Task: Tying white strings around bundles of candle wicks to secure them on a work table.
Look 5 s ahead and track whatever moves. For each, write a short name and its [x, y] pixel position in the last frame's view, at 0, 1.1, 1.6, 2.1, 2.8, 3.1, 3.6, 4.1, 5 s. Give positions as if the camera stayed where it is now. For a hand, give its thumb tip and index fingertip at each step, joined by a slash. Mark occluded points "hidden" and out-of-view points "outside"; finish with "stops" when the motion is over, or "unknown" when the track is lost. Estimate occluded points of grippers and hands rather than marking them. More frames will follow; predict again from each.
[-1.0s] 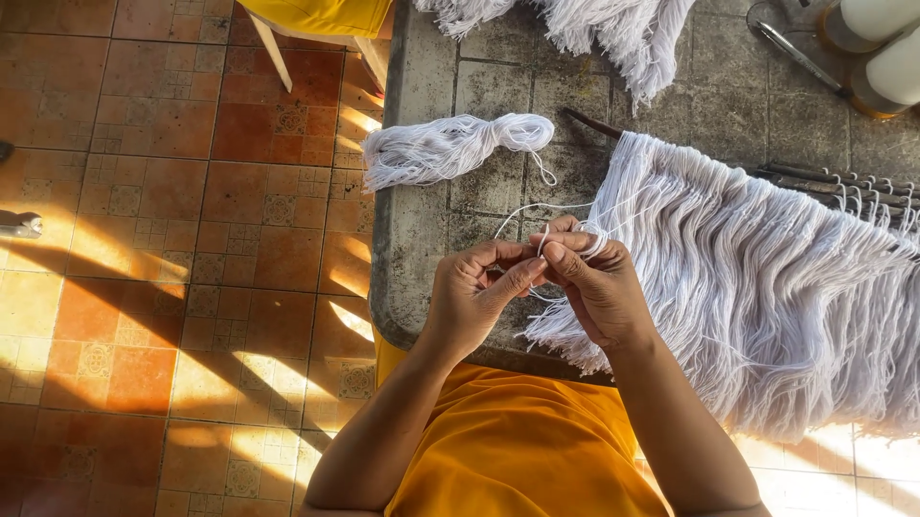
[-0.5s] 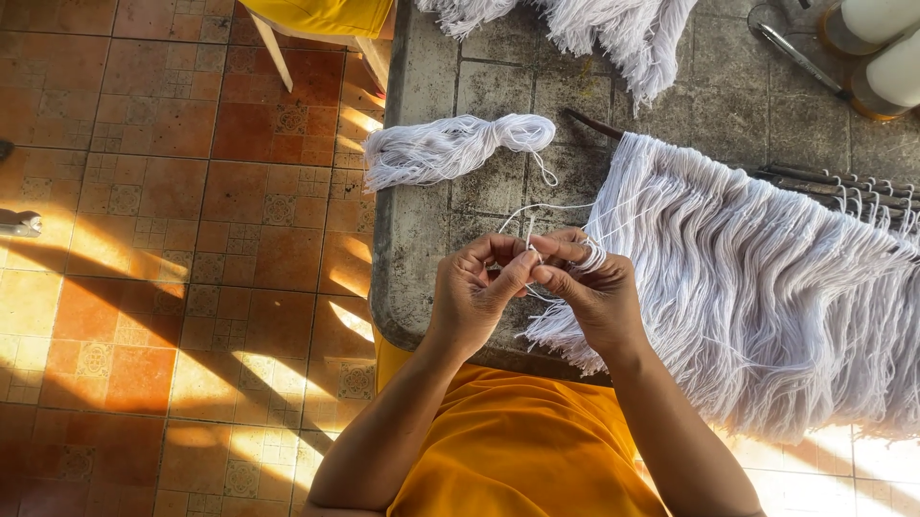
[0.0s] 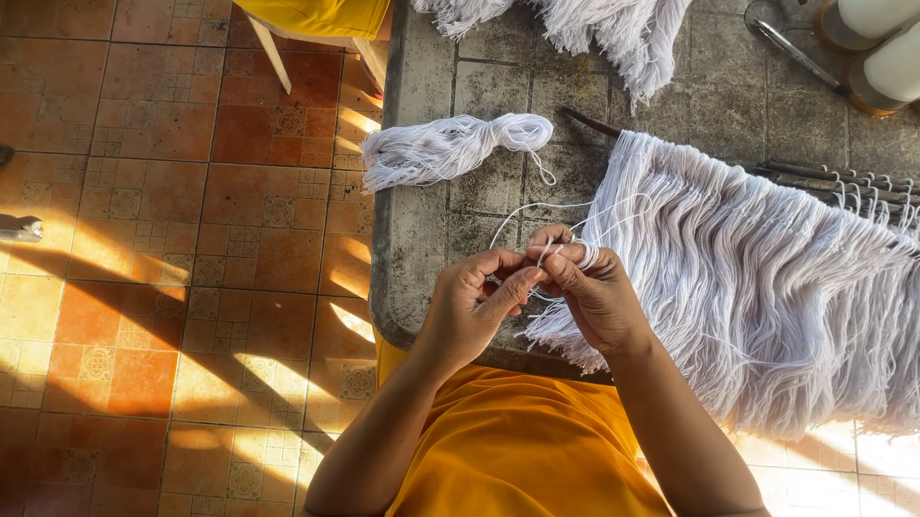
white string: [553, 254] [628, 188] [577, 186] [538, 227] [548, 272] [549, 268] [565, 242] [555, 236] [542, 251]
left hand: [534, 271]/[537, 272] [461, 269]/[465, 283] [429, 226]/[421, 217] [507, 230]/[517, 227] [540, 263]/[543, 255] [536, 256]/[536, 252] [543, 247]/[541, 250] [544, 249]/[548, 244] [500, 235]/[513, 251]
right hand: [546, 257]/[526, 248] [771, 136]/[778, 125] [742, 144]/[740, 159] [511, 243]/[520, 227] [544, 275]/[553, 246] [552, 255]/[559, 248] [554, 245]/[560, 240] [561, 242]/[556, 253] [552, 256]/[548, 258]

